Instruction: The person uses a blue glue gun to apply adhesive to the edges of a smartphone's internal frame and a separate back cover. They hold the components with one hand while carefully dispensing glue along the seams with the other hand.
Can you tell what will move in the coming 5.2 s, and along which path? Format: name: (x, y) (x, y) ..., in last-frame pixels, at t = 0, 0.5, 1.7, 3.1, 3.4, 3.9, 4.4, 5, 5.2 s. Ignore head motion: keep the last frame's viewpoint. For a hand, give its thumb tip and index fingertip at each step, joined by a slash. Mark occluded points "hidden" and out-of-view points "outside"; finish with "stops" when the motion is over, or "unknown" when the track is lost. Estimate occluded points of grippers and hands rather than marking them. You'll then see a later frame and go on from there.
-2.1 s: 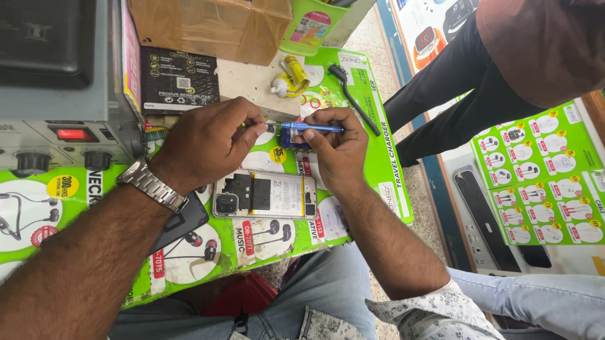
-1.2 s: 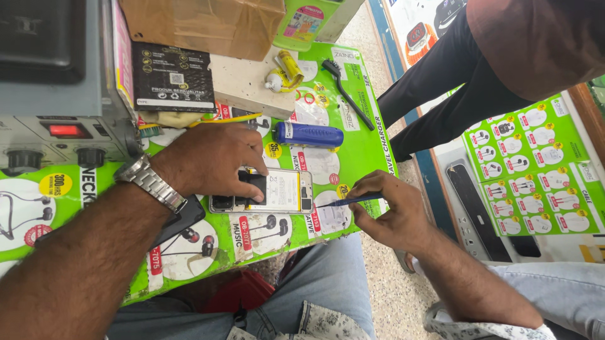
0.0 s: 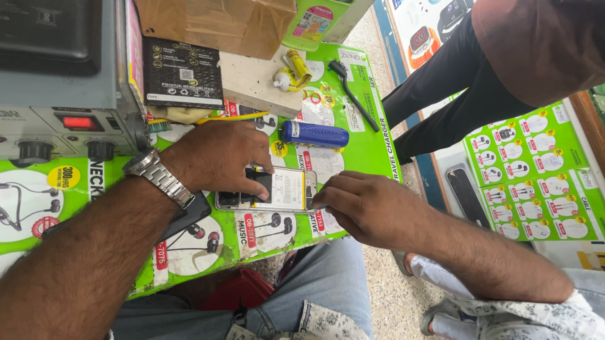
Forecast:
thin blue pry tool: (335, 202) (325, 201) hidden (329, 148) stops
right hand: (330, 218)/(320, 206) (326, 222)/(315, 186) (321, 216)/(313, 201) (316, 217)/(315, 199) (316, 231)/(310, 214) (316, 233)/(309, 212) (305, 245)/(306, 205) (293, 256)/(305, 202) (298, 258)/(308, 205)

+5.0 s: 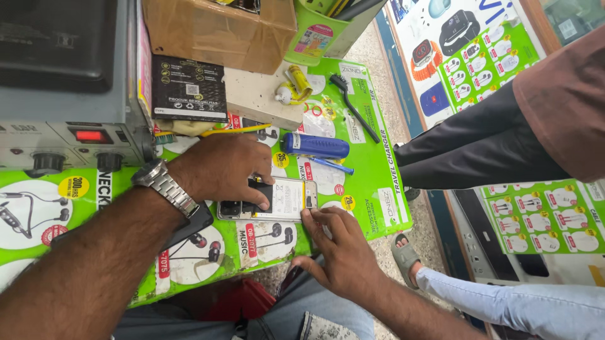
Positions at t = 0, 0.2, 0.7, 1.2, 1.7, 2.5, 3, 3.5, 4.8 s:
opened smartphone with exposed battery: (268, 198) (268, 198) (268, 198) (268, 198) (268, 198) (268, 198) (267, 198) (269, 140) (267, 143)
blue glue dispenser: (316, 145) (316, 145) (316, 145) (316, 145) (316, 145) (316, 145) (323, 129) (335, 143) (319, 144)
left hand: (262, 212)/(266, 185) (263, 211)/(267, 184) (262, 212)/(266, 185) (264, 213)/(269, 185) (262, 214)/(268, 185) (260, 229)/(278, 172) (264, 222)/(269, 172) (264, 139)/(251, 131) (260, 140)/(255, 124)
right hand: (295, 266)/(306, 212) (300, 267)/(309, 216) (313, 259)/(314, 217) (305, 259)/(313, 224) (316, 229)/(310, 221) (330, 193)/(336, 173) (311, 145)/(322, 110) (338, 143)/(321, 123) (315, 155)/(311, 136)

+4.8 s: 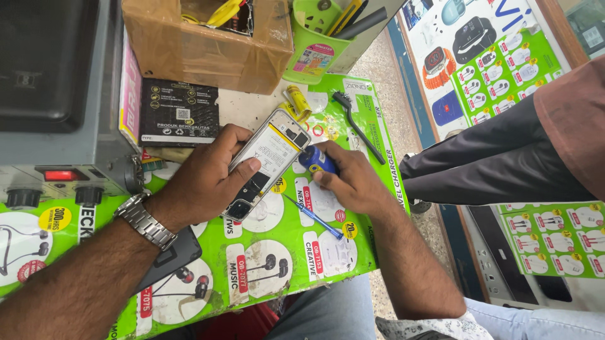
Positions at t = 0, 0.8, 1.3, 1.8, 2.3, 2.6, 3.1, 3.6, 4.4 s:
opened smartphone with exposed battery: (265, 165) (265, 165) (265, 165) (268, 163) (268, 164) (267, 164) (267, 165) (266, 166) (244, 233)
left hand: (258, 162)/(253, 145) (257, 164)/(253, 143) (258, 164)/(253, 144) (260, 162)/(256, 146) (259, 163)/(255, 147) (259, 162)/(255, 144) (260, 162)/(255, 142) (259, 163)/(255, 143) (246, 220)/(262, 205)
right hand: (316, 176)/(313, 154) (317, 172)/(315, 155) (316, 173)/(314, 155) (316, 175)/(312, 154) (324, 168)/(318, 149) (320, 174)/(313, 154) (320, 176)/(313, 154) (327, 166)/(322, 147) (317, 179)/(321, 148)

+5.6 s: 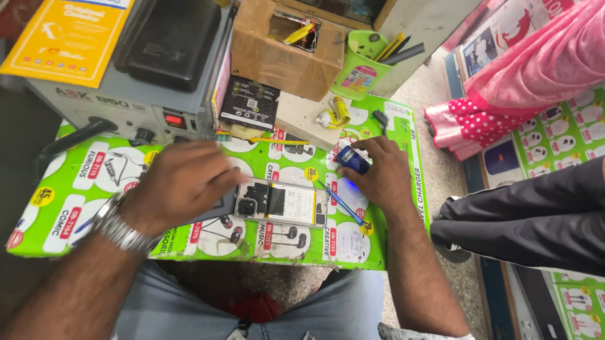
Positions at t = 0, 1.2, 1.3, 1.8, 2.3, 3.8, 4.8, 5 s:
blue glue dispenser: (354, 161) (331, 119) (333, 120) (308, 122) (277, 139) (276, 141) (277, 138) (279, 138)
dark gray phone back cover: (210, 205) (249, 132) (269, 129) (196, 47) (196, 40) (191, 54) stops
left hand: (243, 178)/(228, 177) (229, 168)/(222, 98) (248, 165)/(225, 74) (231, 108)/(226, 84) (228, 104)/(220, 71) (245, 118)/(234, 96) (244, 121)/(238, 102) (244, 121)/(233, 99)
right hand: (342, 173)/(354, 148) (311, 141)/(301, 97) (310, 139)/(303, 90) (307, 107)/(295, 86) (277, 151)/(266, 125) (270, 155)/(271, 127) (271, 152)/(273, 122) (273, 150)/(276, 120)

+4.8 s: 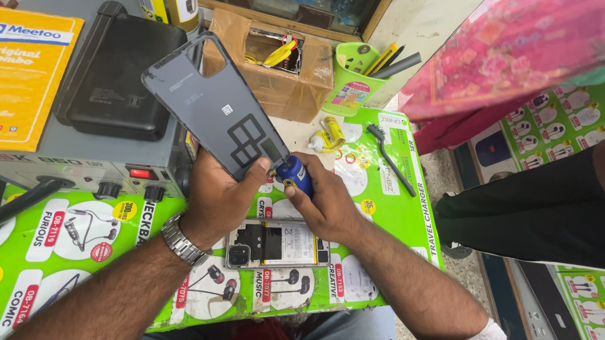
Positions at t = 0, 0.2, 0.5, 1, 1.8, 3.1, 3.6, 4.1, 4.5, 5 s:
blue glue dispenser: (295, 176) (297, 175) (296, 176) (297, 175) (296, 176) (299, 174) (298, 174) (296, 176) (295, 176) (301, 187)
dark gray phone back cover: (216, 106) (217, 106) (216, 106) (217, 106) (213, 104) (216, 103) (216, 103) (216, 105) (220, 104) (221, 130)
left hand: (264, 162)/(259, 143) (264, 162)/(254, 141) (264, 163)/(258, 144) (264, 163)/(258, 145) (261, 164)/(256, 143) (260, 164)/(255, 141) (261, 165)/(257, 142) (258, 166)/(254, 141) (257, 166)/(252, 139) (256, 178)/(254, 167)
right hand: (290, 190)/(291, 159) (292, 188)/(294, 157) (290, 191)/(294, 159) (291, 191)/(295, 159) (290, 190)/(294, 158) (291, 188)/(295, 156) (290, 188)/(294, 154) (289, 190)/(292, 155) (288, 191)/(292, 156) (293, 204)/(293, 170)

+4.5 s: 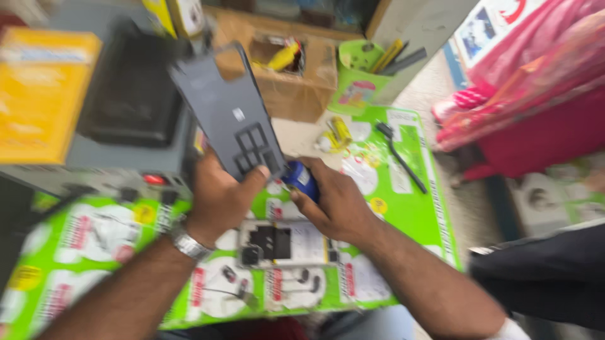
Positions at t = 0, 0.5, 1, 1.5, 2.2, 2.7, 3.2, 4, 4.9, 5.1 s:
blue glue dispenser: (302, 180) (308, 191) (307, 193) (304, 190) stops
dark gray phone back cover: (228, 115) (230, 139) (262, 134) (290, 127) stops
left hand: (264, 172)/(259, 147) (265, 183)/(263, 173) (267, 179)/(270, 169) (257, 159)/(269, 163) (281, 179)/(278, 165) (280, 180)/(277, 164) (279, 181)/(276, 166) stops
right hand: (295, 195)/(298, 161) (301, 207)/(299, 175) (301, 211)/(299, 172) (299, 208)/(303, 166) (300, 205)/(303, 167) stops

